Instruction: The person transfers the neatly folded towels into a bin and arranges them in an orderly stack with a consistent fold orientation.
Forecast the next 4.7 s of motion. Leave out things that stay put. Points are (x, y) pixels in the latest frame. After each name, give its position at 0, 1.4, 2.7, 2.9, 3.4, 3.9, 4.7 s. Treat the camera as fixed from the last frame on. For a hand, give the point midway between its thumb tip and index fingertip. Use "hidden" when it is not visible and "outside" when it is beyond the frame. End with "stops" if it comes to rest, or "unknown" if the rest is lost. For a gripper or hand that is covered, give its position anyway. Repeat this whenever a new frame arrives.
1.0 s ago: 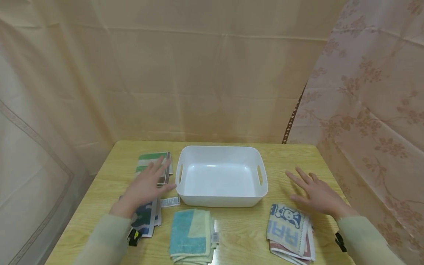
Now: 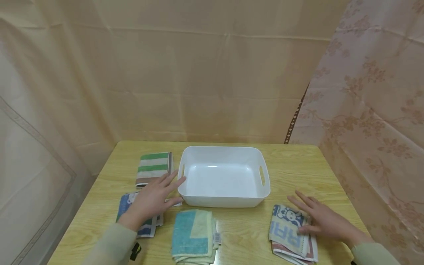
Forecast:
cream towel with blue cartoon print: (292, 233) (292, 233) (292, 232) (292, 232) (293, 225) (296, 209) (298, 188)
right hand: (293, 213) (294, 228) (293, 223) (295, 220) (299, 213) (304, 202) (308, 184)

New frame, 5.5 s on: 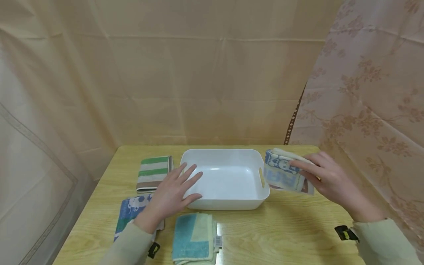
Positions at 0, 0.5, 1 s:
cream towel with blue cartoon print: (287, 172) (276, 167) (263, 167)
left hand: (202, 185) (210, 182) unknown
right hand: (297, 169) (286, 163) (273, 164)

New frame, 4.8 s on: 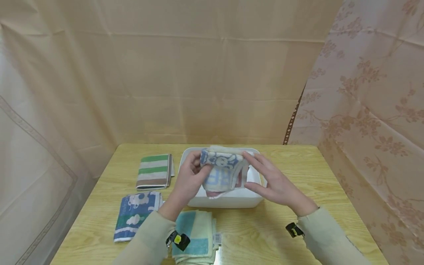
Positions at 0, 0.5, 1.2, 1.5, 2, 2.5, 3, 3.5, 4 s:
right hand: (245, 169) (241, 173) (236, 177) (234, 177) (231, 177) (230, 178) (227, 177) (227, 174) (230, 171)

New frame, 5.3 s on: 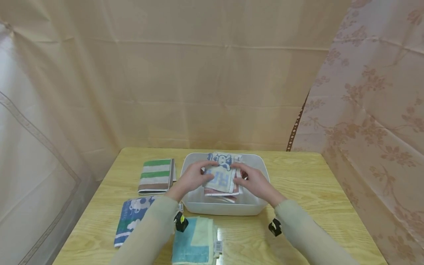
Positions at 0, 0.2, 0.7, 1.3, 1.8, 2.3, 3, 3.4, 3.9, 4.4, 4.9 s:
cream towel with blue cartoon print: (223, 177) (223, 177) (222, 178) (220, 180) (220, 182) (220, 183) (220, 185) stops
left hand: (217, 170) (217, 170) (215, 171) (215, 173) (213, 176) (215, 177) (213, 177) (212, 177) (211, 183) stops
right hand: (232, 173) (232, 173) (231, 173) (230, 174) (230, 177) (230, 178) (231, 182) (233, 182) (235, 182) (236, 184) (238, 184)

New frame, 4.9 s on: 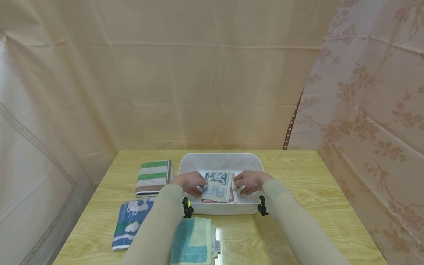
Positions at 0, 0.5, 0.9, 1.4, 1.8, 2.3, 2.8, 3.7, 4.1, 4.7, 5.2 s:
left hand: (208, 184) (209, 178) (208, 177) (201, 181) (193, 188) (186, 200) (181, 209) (177, 217) stops
right hand: (235, 183) (238, 177) (242, 171) (250, 168) (255, 166) (260, 167) (264, 169) (263, 175) stops

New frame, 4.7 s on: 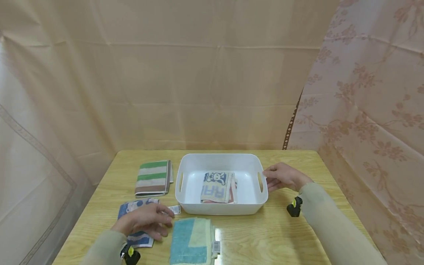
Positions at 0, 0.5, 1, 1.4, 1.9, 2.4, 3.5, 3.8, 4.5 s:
left hand: (174, 218) (175, 218) (178, 220) (181, 222) (180, 224) (181, 226) (183, 228) (185, 225) (185, 220)

